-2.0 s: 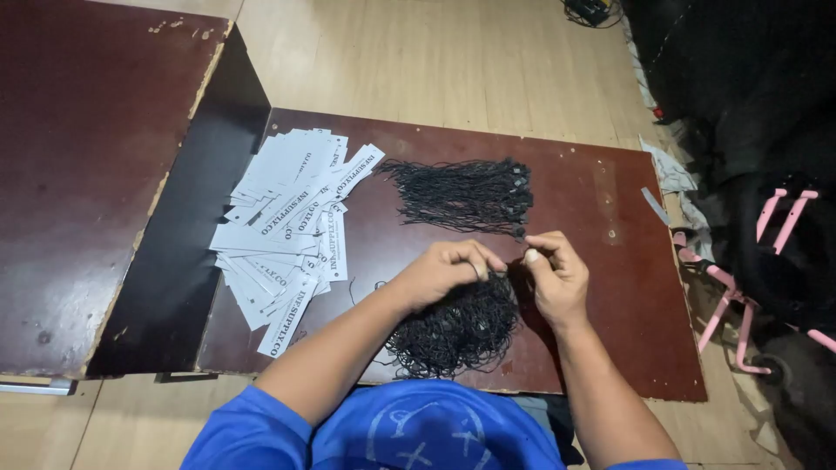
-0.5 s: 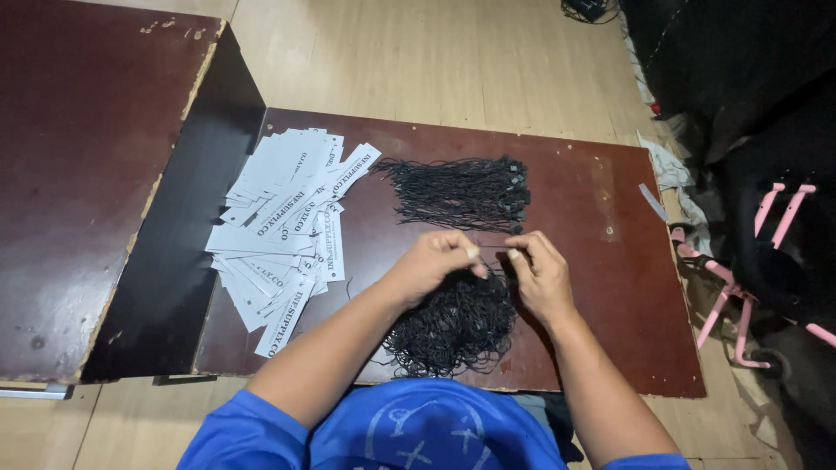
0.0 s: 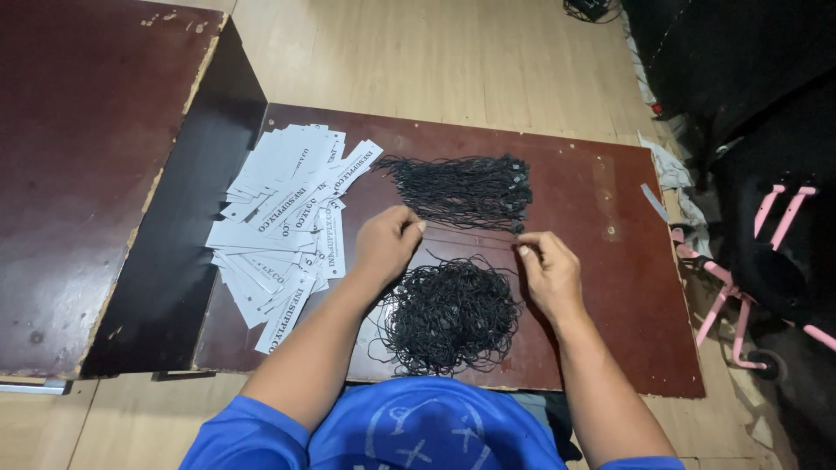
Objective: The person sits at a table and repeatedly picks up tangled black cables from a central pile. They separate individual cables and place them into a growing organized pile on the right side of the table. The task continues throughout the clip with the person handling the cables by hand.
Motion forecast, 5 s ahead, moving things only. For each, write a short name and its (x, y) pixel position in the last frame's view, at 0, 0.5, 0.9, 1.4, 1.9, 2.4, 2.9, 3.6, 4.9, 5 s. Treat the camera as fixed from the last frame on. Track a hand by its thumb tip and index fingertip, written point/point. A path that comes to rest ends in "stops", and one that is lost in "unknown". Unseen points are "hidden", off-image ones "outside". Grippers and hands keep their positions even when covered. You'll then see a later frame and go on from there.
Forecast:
left hand: (422, 224)/(419, 226) (406, 234)/(400, 234) (390, 225)/(390, 225) (409, 234)/(406, 239) (409, 241)/(401, 221) (408, 238)/(404, 214) (407, 234)/(402, 204) (473, 297)/(454, 290) (468, 293)/(452, 287) (472, 280)/(463, 264)
right hand: (525, 248)/(519, 240) (523, 251)/(521, 245) (541, 247)/(537, 238) (535, 255)/(526, 255) (533, 255)/(524, 247) (531, 254)/(523, 244) (503, 272)/(501, 268) (518, 249)/(510, 246) (530, 246)/(529, 243) (513, 257)/(512, 255)

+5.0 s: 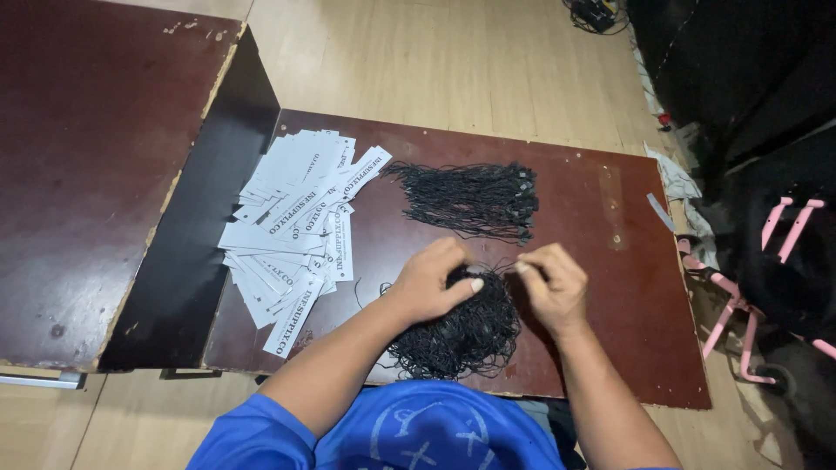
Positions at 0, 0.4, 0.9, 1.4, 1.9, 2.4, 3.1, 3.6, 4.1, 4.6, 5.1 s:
black cord with tag fastener: (502, 269) (498, 276) (494, 264) (498, 262) (498, 262) (504, 256) (485, 260) (476, 242) (473, 241) stops
left hand: (479, 284)/(470, 268) (484, 294)/(485, 292) (467, 282)/(464, 290) (479, 272)/(479, 230) (478, 274)/(482, 268) (474, 268)/(479, 270) (452, 261)/(449, 264) (423, 233)/(418, 234) (426, 237)/(422, 239) (418, 235)/(413, 234) (398, 228)/(401, 227)
right hand: (520, 262)/(519, 261) (515, 263)/(517, 263) (528, 255)/(530, 254) (513, 267)/(513, 266) (529, 252)/(524, 251) (541, 247)/(538, 245) (528, 255)/(524, 253) (529, 252)/(527, 248) (526, 260)/(522, 247) (522, 257)/(525, 253) (530, 259)/(527, 253)

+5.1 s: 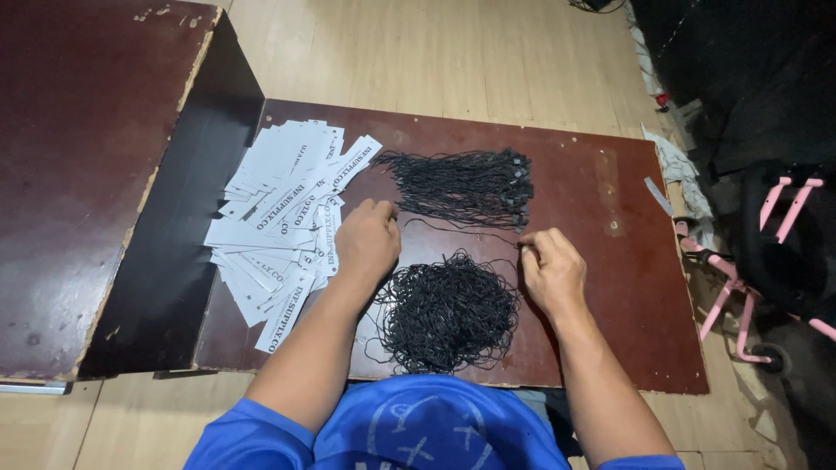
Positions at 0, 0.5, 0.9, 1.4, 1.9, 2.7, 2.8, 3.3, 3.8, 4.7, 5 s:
left hand: (390, 221)/(393, 219) (402, 234)/(401, 236) (403, 234)/(404, 223) (423, 235)/(428, 226) (458, 251)/(457, 230) (468, 308)/(465, 273) (461, 284)/(458, 269) (456, 261)/(456, 254) (448, 257)/(446, 251) (453, 272)/(459, 268) (453, 258)/(466, 231)
right hand: (525, 248)/(522, 243) (528, 250)/(519, 246) (526, 249)/(520, 239) (526, 249)/(522, 235) (519, 249)/(517, 236) (513, 253)/(508, 240) (521, 247)/(517, 235) (475, 300)/(476, 283) (451, 308)/(452, 300) (500, 259)/(491, 252) (492, 265)/(489, 261)

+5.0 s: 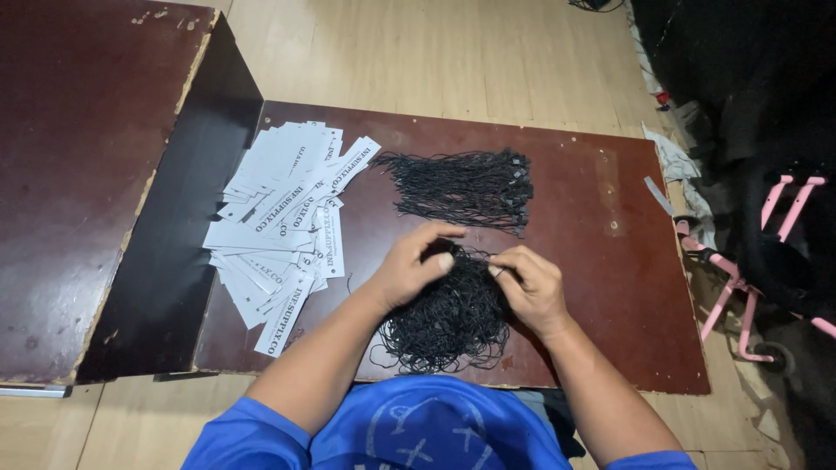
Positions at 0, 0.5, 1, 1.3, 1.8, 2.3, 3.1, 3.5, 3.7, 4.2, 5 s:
black cord with tag fastener: (475, 257) (491, 256) (471, 256) (481, 259) (493, 259) (496, 260) (486, 253) (475, 261) (476, 247) (470, 234) (470, 234)
left hand: (452, 259)/(465, 231) (467, 274)/(468, 275) (436, 261)/(444, 269) (442, 276)/(446, 284) (474, 269)/(477, 233) (479, 266)/(467, 253) (449, 245)/(445, 246) (457, 259)/(449, 262) (437, 237)/(437, 242) (414, 231)/(404, 231) (406, 236)/(409, 231)
right hand: (491, 265)/(488, 261) (521, 243)/(519, 240) (507, 255)/(499, 250) (527, 245)/(520, 238) (515, 250)/(510, 245) (519, 248)/(518, 246) (528, 242)/(526, 242) (494, 266)/(497, 266) (520, 245)/(520, 248) (528, 247)/(532, 247) (544, 250)/(530, 250)

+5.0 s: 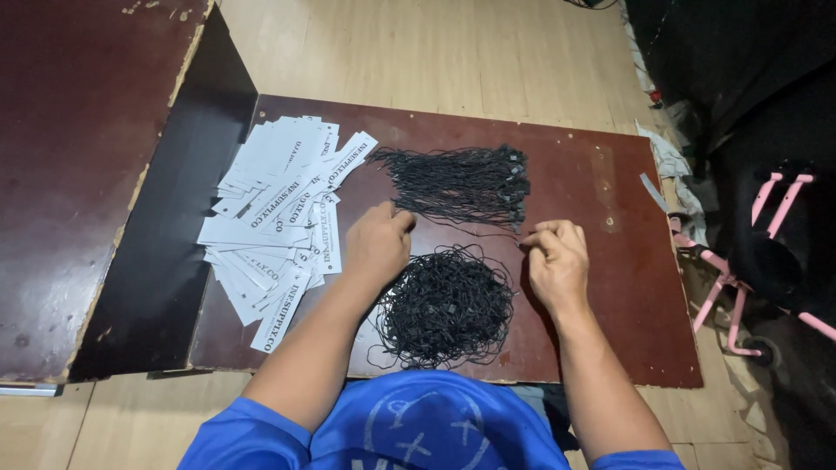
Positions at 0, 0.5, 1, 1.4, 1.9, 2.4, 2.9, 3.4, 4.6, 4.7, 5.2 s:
black cord with tag fastener: hidden hidden hidden hidden hidden hidden hidden (461, 276) (475, 232) (474, 234) (474, 257)
left hand: (403, 233)/(406, 228) (423, 239)/(421, 243) (427, 239)/(428, 238) (427, 238)/(425, 238) (426, 239)/(424, 240) (424, 240)/(423, 239) (456, 284)/(459, 275) (448, 274)/(456, 268) (418, 227)/(418, 227) (419, 224)/(419, 226) (461, 251)/(462, 250)
right hand: (540, 248)/(527, 248) (534, 252)/(521, 246) (527, 252)/(517, 249) (503, 257)/(500, 245) (545, 244)/(535, 239) (535, 245)/(523, 242) (447, 309)/(446, 307) (468, 284)/(460, 287) (546, 239)/(549, 236) (541, 242)/(543, 234) (487, 270)/(483, 278)

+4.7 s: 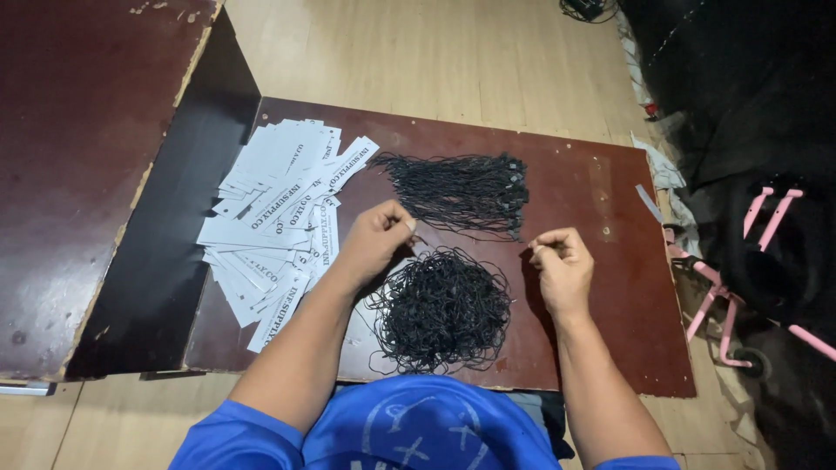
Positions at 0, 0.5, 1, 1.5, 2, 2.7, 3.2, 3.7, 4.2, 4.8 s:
black cord with tag fastener: (473, 240) (473, 262) (473, 288) (467, 281) (456, 231) (455, 235) (465, 235) (474, 251) (458, 242) (460, 239)
left hand: (419, 229)/(419, 231) (460, 256)/(461, 255) (477, 276)/(482, 266) (469, 272)/(477, 260) (402, 217)/(409, 211) (394, 230)/(390, 229) (417, 233)/(422, 225) (475, 272)/(487, 238) (404, 233)/(396, 232) (394, 229)/(391, 233)
right hand: (538, 249)/(540, 241) (485, 275)/(482, 284) (469, 296)/(469, 244) (465, 282)/(467, 227) (512, 252)/(505, 245) (515, 258)/(513, 252) (511, 262)/(518, 260) (480, 252)/(489, 253) (511, 254)/(518, 252) (533, 245)/(528, 240)

